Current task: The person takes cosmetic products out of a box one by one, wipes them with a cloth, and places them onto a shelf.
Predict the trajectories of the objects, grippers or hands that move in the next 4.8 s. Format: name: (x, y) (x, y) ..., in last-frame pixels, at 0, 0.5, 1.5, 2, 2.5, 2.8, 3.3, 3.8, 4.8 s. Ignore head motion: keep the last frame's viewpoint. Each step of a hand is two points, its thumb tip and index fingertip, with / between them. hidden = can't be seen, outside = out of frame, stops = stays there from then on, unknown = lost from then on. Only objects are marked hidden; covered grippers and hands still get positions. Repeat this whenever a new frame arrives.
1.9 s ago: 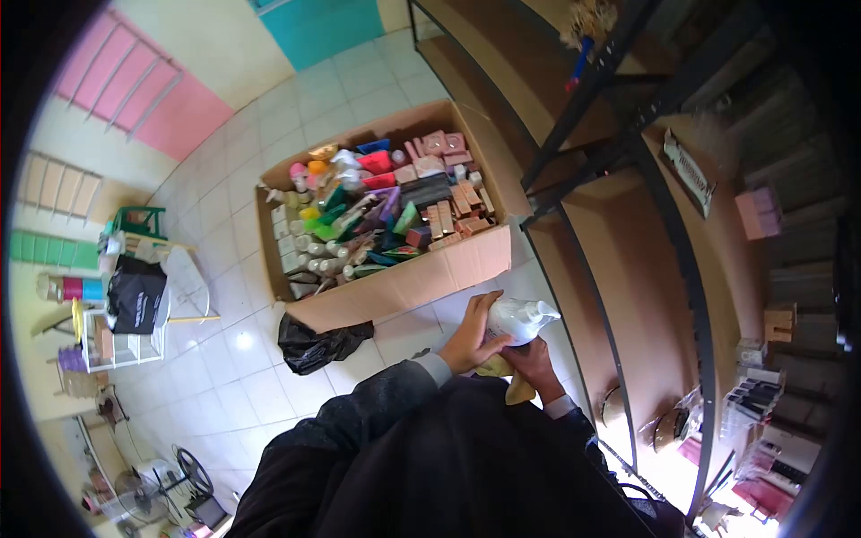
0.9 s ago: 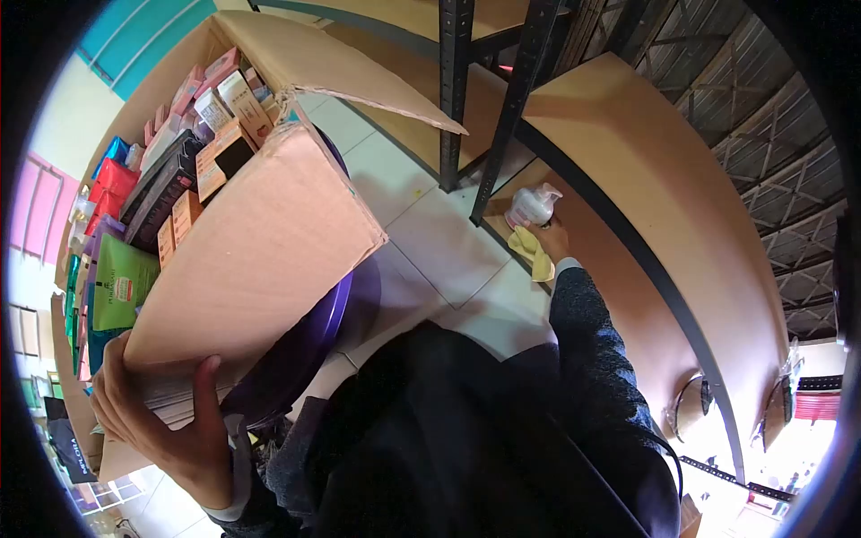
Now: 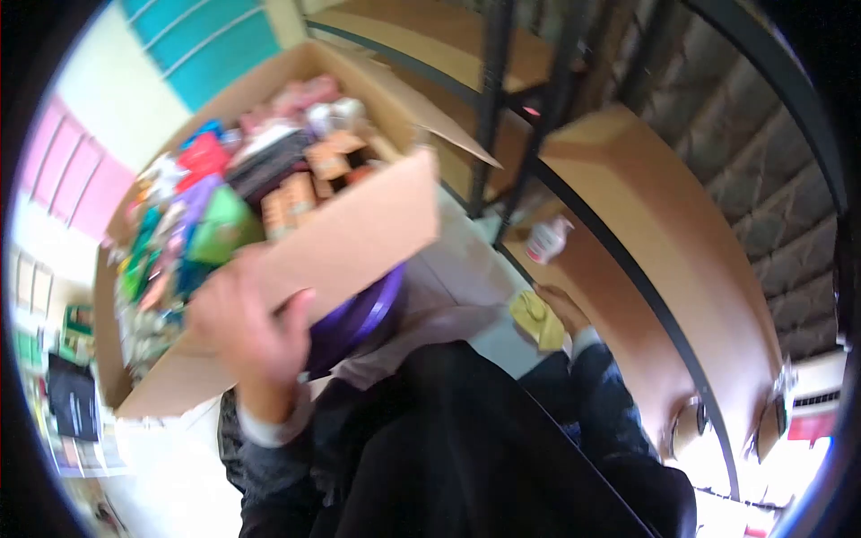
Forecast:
yellow cloth: (537, 319) (548, 317) (596, 378) hidden (476, 473) (512, 373) (368, 381) (576, 393) (515, 436)
white pump lotion bottle: hidden (89, 273) (82, 178) (158, 398) (305, 368) (316, 313) (317, 328) (369, 343) (495, 366)
left hand: (304, 292)/(248, 246) (180, 306)/(138, 258) (66, 131)/(68, 114) unknown
right hand: (535, 287)/(528, 293) (606, 267)/(546, 256) (688, 316)/(605, 304) unknown

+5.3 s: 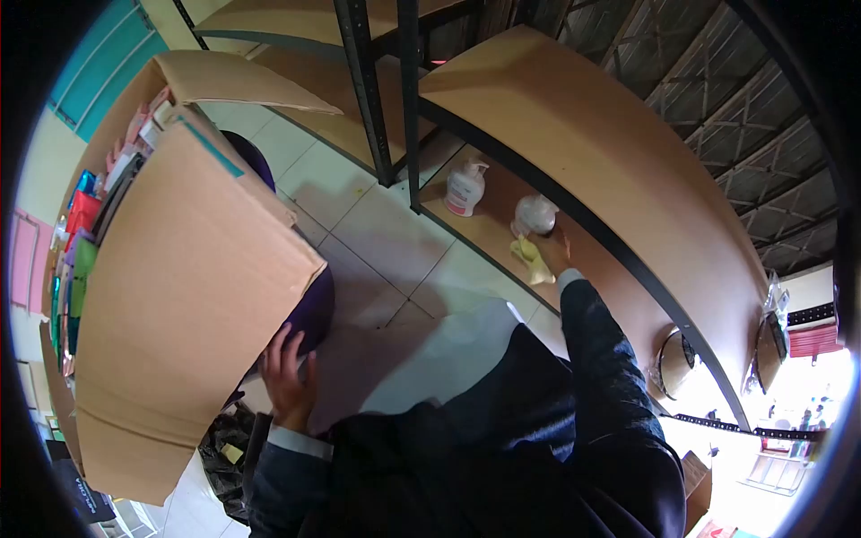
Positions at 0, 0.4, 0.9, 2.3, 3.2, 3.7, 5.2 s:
yellow cloth: (531, 258) (508, 220) (499, 211) (495, 323) hidden (285, 528) hidden
white pump lotion bottle: (534, 217) (507, 176) (489, 156) (485, 170) stops
white pump lotion bottle: hidden hidden hidden (72, 236) hidden hidden (55, 331)
left hand: (316, 356)/(307, 337) (290, 353)/(276, 334) (291, 353)/(274, 334) (74, 234)/(67, 219) unknown
right hand: (525, 231)/(542, 218) (497, 190)/(512, 174) (482, 175)/(494, 162) (533, 262)/(473, 274) unknown

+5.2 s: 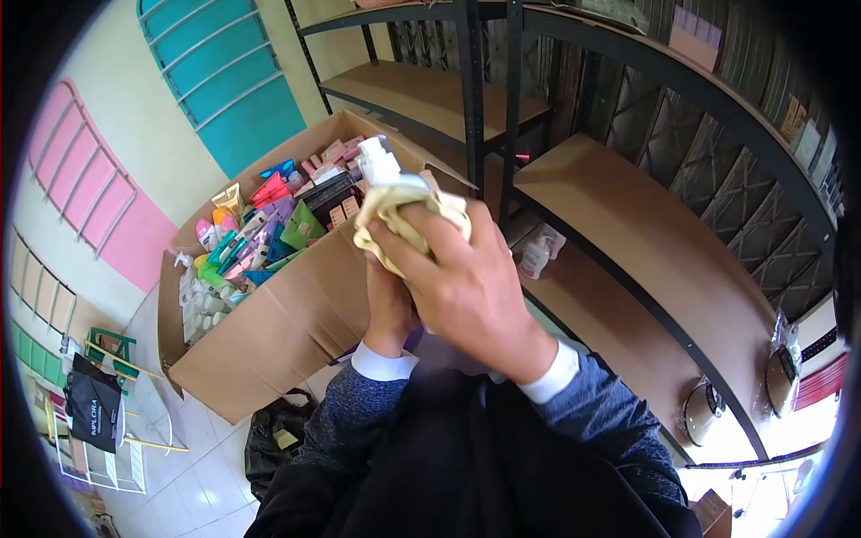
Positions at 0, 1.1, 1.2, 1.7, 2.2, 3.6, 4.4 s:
yellow cloth: (406, 218) (456, 260) (462, 261) (509, 275) (523, 274) (538, 330) (556, 326)
white pump lotion bottle: (398, 208) (421, 266) (419, 266) (416, 257) (409, 256) (488, 272) (481, 268)
left hand: (377, 245)/(409, 208) (368, 251)/(417, 218) (371, 245)/(416, 219) (356, 237)/(409, 212) (334, 238)/(389, 199) (480, 285)/(481, 247) (466, 282)/(463, 235)
right hand: (417, 267)/(388, 233) (445, 261)/(432, 218) (454, 244)/(447, 201) (511, 304)/(494, 280) (517, 301)/(502, 273) (521, 316)/(529, 301) (555, 299)/(556, 298)

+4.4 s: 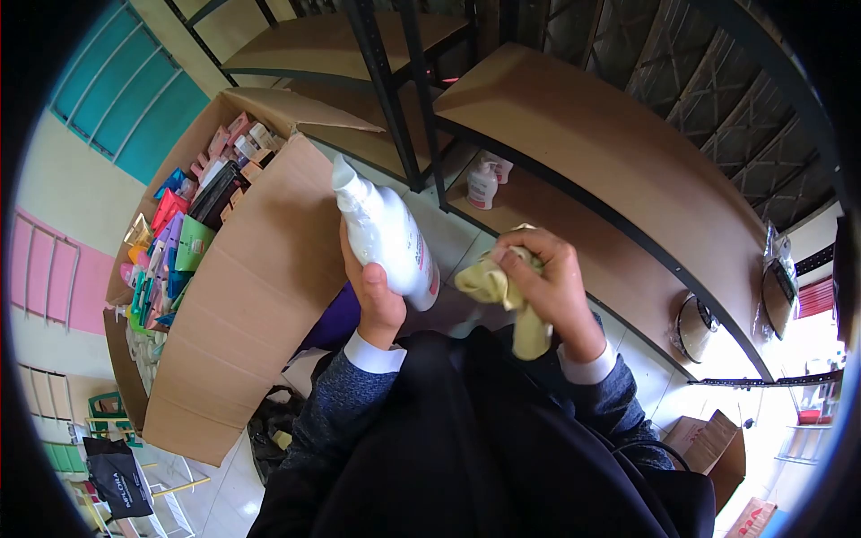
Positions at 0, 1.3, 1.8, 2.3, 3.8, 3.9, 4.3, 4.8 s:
yellow cloth: (507, 289) (541, 221) (529, 190) (524, 184) (479, 243) (481, 243) (456, 247) (341, 199)
white pump lotion bottle: (387, 239) (550, 183) (533, 155) hidden hidden hidden hidden hidden
yellow-capped lotion bottle: hidden hidden hidden hidden (137, 310) (137, 310) (140, 309) (65, 313)
left hand: (364, 270)/(362, 199) (441, 331)/(430, 303) (442, 328)/(433, 294) (446, 330)/(432, 294) (130, 321)/(128, 304) (135, 324)/(133, 303) (141, 315)/(140, 301) unknown
right hand: (499, 255)/(501, 252) (538, 194)/(547, 190) (525, 163)/(534, 153) (523, 154)/(526, 148) (494, 203)/(465, 210) (491, 204)/(463, 209) (467, 204)/(435, 212) (357, 112)/(315, 125)

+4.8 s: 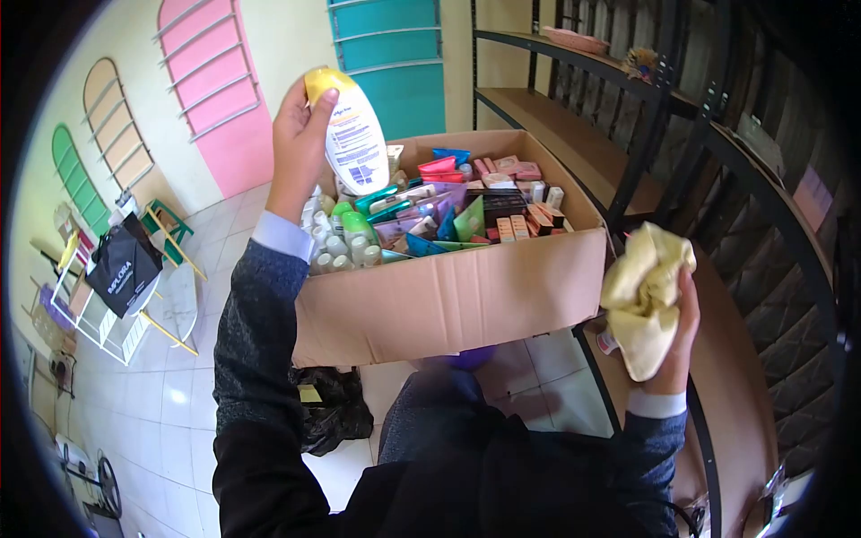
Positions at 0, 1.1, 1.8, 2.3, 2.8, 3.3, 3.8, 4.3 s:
yellow cloth: (646, 293) (608, 315) (607, 403) (666, 303) (658, 295) (680, 325) (641, 302) (634, 312)
yellow-capped lotion bottle: (350, 134) (575, 286) (626, 343) (676, 262) (670, 254) stops
teal cosmetic tube: (377, 196) (377, 196) (377, 196) (377, 196) (377, 196) (377, 196) (377, 196) (363, 168)
left hand: (333, 91)/(328, 70) (558, 284)/(586, 279) (638, 342)/(638, 328) (544, 380)/(549, 341) (512, 380)/(507, 351) (491, 339)/(496, 316) (361, 190)/(365, 177) (350, 145)/(347, 141)
right hand: (688, 269)/(655, 250) (587, 336)/(594, 322) (603, 375)/(612, 352) (668, 274)/(678, 277) (659, 269)/(670, 269) (685, 294)/(687, 294) (668, 265)/(648, 260) (667, 275)/(641, 271)

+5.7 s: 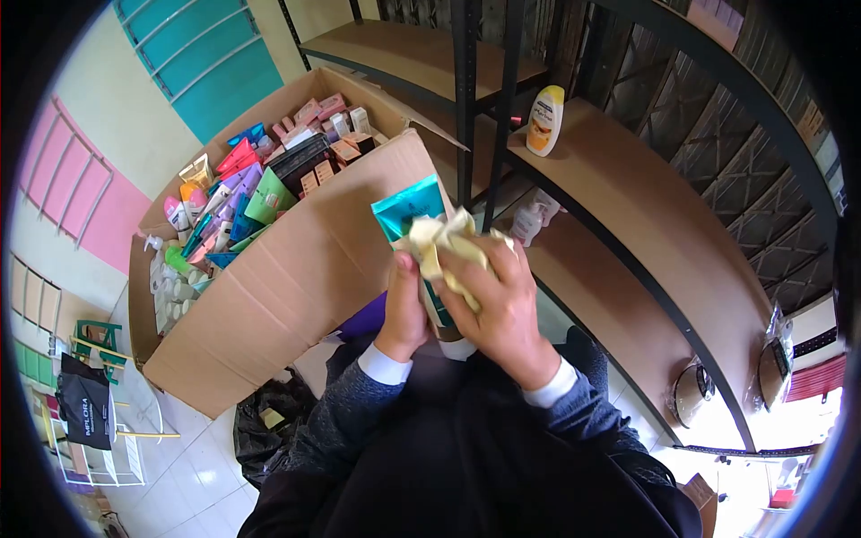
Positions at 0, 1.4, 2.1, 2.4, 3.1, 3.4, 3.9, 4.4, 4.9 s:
yellow cloth: (451, 249) (514, 317) (538, 279) (514, 285) (487, 324) (470, 334) (469, 308) (548, 264) (533, 254)
teal cosmetic tube: (424, 256) (475, 255) (516, 287) (493, 283) (560, 258) (556, 249) (552, 241) hidden hidden
teal cosmetic tube: (193, 239) (193, 239) (193, 239) (193, 239) (193, 239) (193, 239) (193, 239) (193, 239) (169, 222)
left hand: (386, 250)/(434, 224) (494, 272)/(472, 256) (521, 296)/(521, 283) (502, 289)/(502, 280) (475, 325)/(465, 320) (463, 340)/(449, 333) (471, 324)/(459, 315) (224, 230)/(215, 203) (149, 213)/(152, 212)
right hand: (442, 285)/(445, 254) (532, 291)/(514, 285) (552, 282)/(542, 275) (524, 303)/(538, 292) (545, 271)/(560, 257) (544, 257)/(560, 246) (509, 272)/(496, 277) (585, 260)/(541, 245) (577, 243)/(530, 218)

